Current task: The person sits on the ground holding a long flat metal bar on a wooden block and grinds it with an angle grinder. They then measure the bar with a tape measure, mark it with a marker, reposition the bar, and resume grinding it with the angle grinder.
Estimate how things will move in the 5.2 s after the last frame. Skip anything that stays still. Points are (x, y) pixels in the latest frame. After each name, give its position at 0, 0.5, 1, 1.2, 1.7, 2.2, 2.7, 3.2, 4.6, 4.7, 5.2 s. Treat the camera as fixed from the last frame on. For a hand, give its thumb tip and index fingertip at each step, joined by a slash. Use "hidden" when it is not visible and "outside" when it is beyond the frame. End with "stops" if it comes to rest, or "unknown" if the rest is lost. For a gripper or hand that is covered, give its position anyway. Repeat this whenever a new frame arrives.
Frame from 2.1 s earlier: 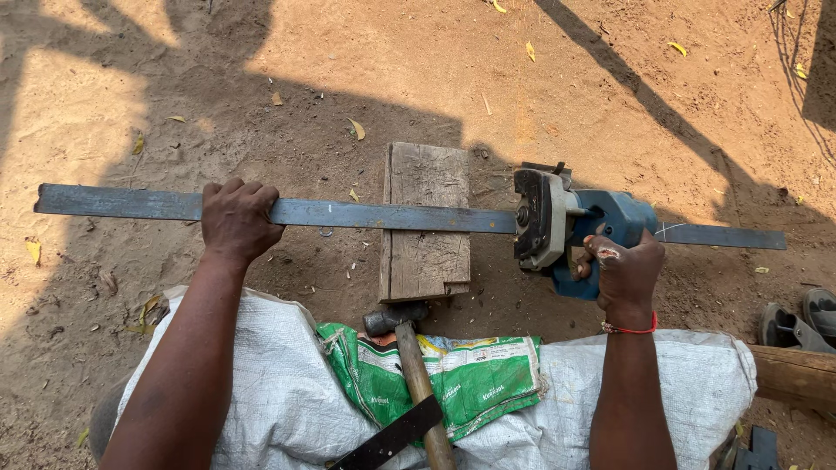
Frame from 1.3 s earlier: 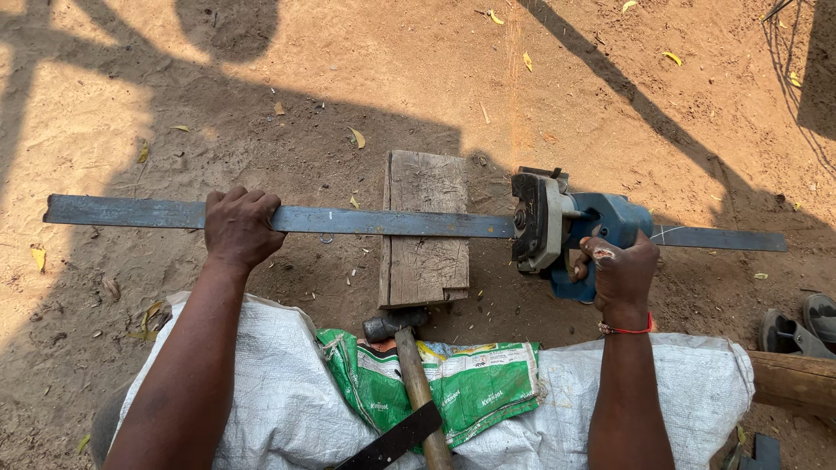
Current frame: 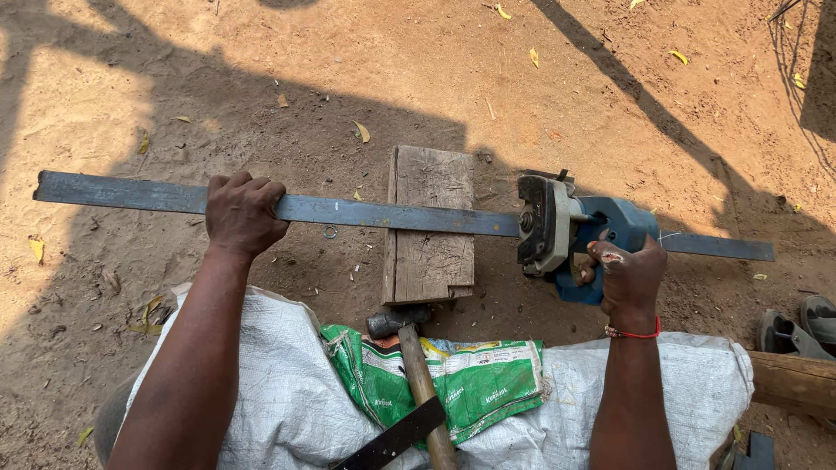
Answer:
long flat metal bar: (283, 208) (293, 213) (298, 219) (299, 224) (302, 228) (301, 242) (309, 224) (319, 218) (313, 234) (309, 265) (396, 239)
blue handheld grinder: (584, 235) (600, 244) (608, 249) (610, 254) (607, 259) (621, 278) (594, 264) (610, 265) (688, 251) (682, 249) (665, 231)
left hand: (287, 202)/(280, 202) (290, 208)/(288, 208) (293, 216)/(290, 219) (299, 216)/(292, 221) (300, 222)/(295, 224) (302, 231)/(293, 238) (303, 218)/(294, 219) (307, 215)/(301, 218) (309, 233)/(283, 246) (319, 283)/(289, 290) (394, 261)/(377, 236)
right hand: (598, 236)/(607, 232) (617, 251)/(622, 245) (621, 256)/(629, 251) (621, 258)/(629, 254) (617, 263)/(625, 260) (635, 281)/(640, 276) (607, 261)/(614, 253) (619, 266)/(626, 260) (693, 250)/(704, 248) (688, 248)/(699, 247) (681, 237)/(694, 234)

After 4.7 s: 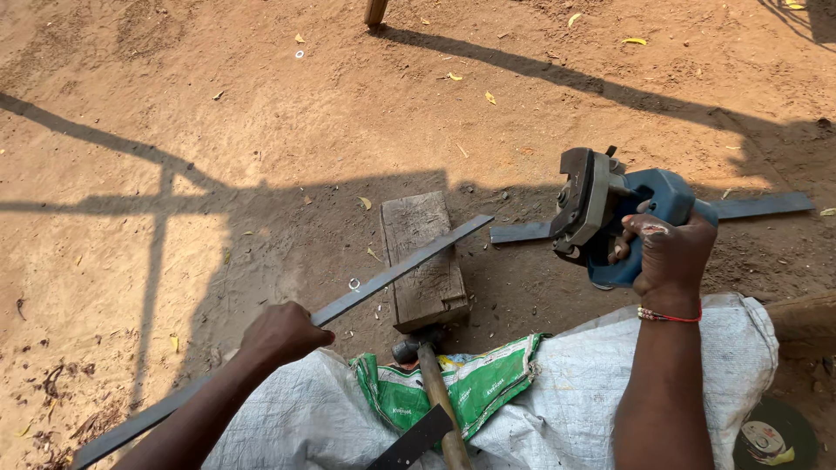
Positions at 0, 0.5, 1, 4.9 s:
long flat metal bar: (311, 321) (394, 286) (397, 278) (386, 279)
blue handheld grinder: (623, 217) (614, 206) (635, 220) (675, 248)
left hand: (323, 335)/(297, 345) (395, 306)/(378, 288) (397, 301)/(365, 271) (305, 339)/(298, 325)
right hand: (628, 213)/(639, 209) (632, 206)/(644, 199) (674, 219)/(678, 219) (801, 255)/(776, 275)

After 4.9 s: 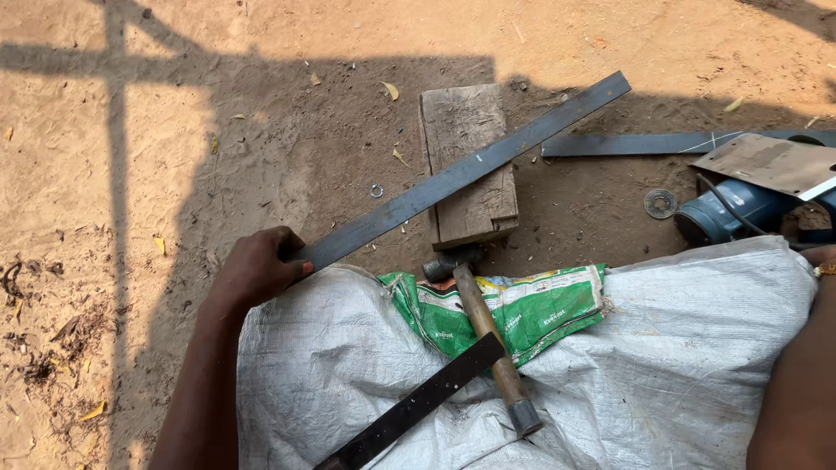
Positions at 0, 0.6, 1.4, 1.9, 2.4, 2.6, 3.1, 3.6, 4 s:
long flat metal bar: (411, 202) (459, 152) stops
white woven sack: (614, 372) (614, 372) (614, 372) (614, 372) (673, 309) (682, 320) (680, 321) (664, 389) (258, 399)
left hand: (313, 269)/(302, 251) (307, 217)/(304, 191) unknown
right hand: outside outside outside outside outside (584, 463)/(592, 459) outside outside outside

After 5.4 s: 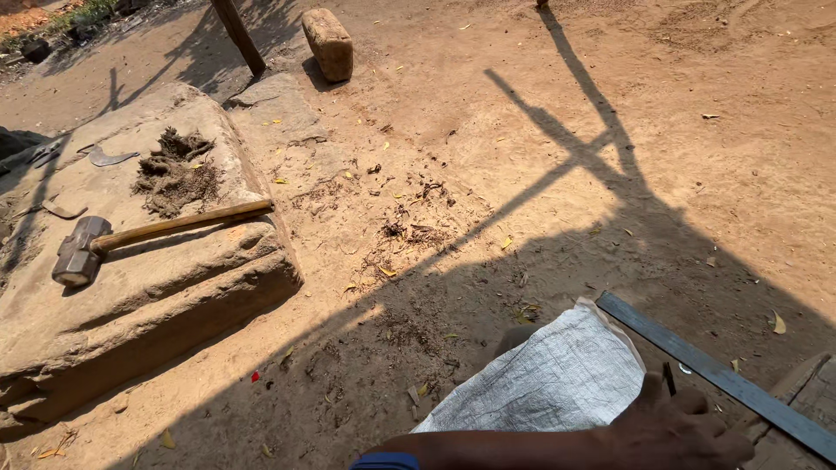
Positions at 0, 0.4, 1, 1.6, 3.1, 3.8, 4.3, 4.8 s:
small blue and white tape measure: (673, 398) (651, 321) (678, 356) (639, 334) (585, 285) (562, 281) (572, 282) (629, 311)
left hand: outside/(728, 447) (675, 340)/(650, 316) (698, 369)/(685, 365) (657, 353)/(645, 344) (600, 299)/(601, 294) (573, 295)/(572, 288) (581, 296)/(583, 289) (641, 326)/(636, 317)

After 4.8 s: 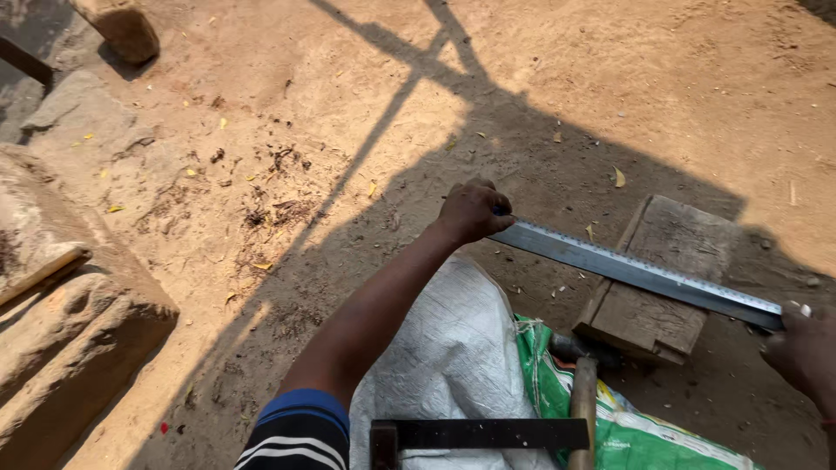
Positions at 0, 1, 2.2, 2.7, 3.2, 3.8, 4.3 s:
small blue and white tape measure: (496, 211) (638, 269) (658, 286) (658, 287) (655, 272) (530, 205) (427, 211)
white chalk marker: (805, 311) (814, 313) (707, 308) (701, 312) (688, 343) (644, 312) (756, 273)
left hand: (510, 222)/(504, 215) (653, 282)/(643, 270) (659, 277)/(658, 278) (656, 277)/(656, 279) (657, 270)/(661, 270) (544, 213)/(540, 208) (439, 226)/(438, 216)
right hand: (772, 343)/(780, 315) (817, 318)/(817, 311) (687, 298)/(689, 293) (679, 305)/(682, 302) (670, 336)/(688, 332) (652, 321)/(681, 290) (726, 298)/(721, 287)

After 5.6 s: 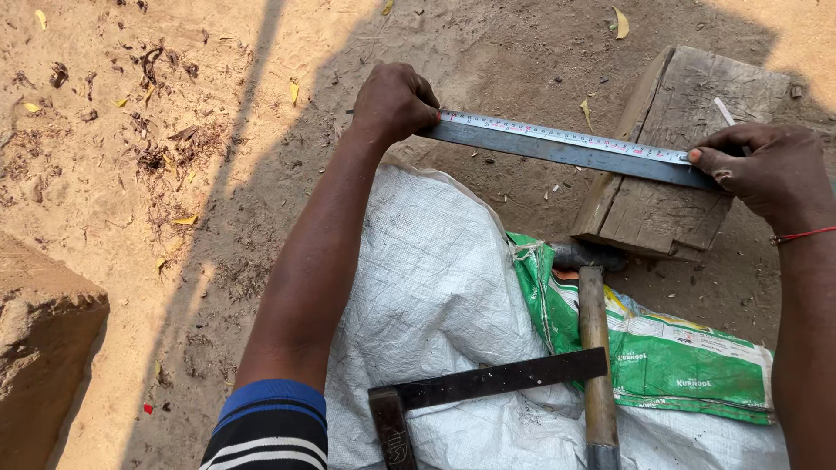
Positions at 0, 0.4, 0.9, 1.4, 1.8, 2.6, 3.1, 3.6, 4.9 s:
small blue and white tape measure: (423, 107) (421, 106) (387, 98) (397, 100) (408, 102) (545, 117) (617, 134) (637, 146) (639, 145)
white chalk marker: (725, 114) (722, 114) (723, 112) (725, 113) (723, 114) outside outside (773, 200) (790, 205)
left hand: (434, 116)/(436, 104) (432, 115)/(433, 101) (401, 111)/(403, 96) (417, 114)/(410, 102) (425, 116)/(418, 106) (561, 132)/(556, 122) (631, 156)/(625, 147) (643, 148)/(643, 145) (640, 149)/(644, 145)
right hand: (695, 156)/(704, 151) (693, 158)/(701, 149) (691, 157)/(701, 151) (690, 156)/(700, 151) (690, 157)/(699, 149) outside outside (765, 196)/(768, 192) (775, 198)/(776, 197)

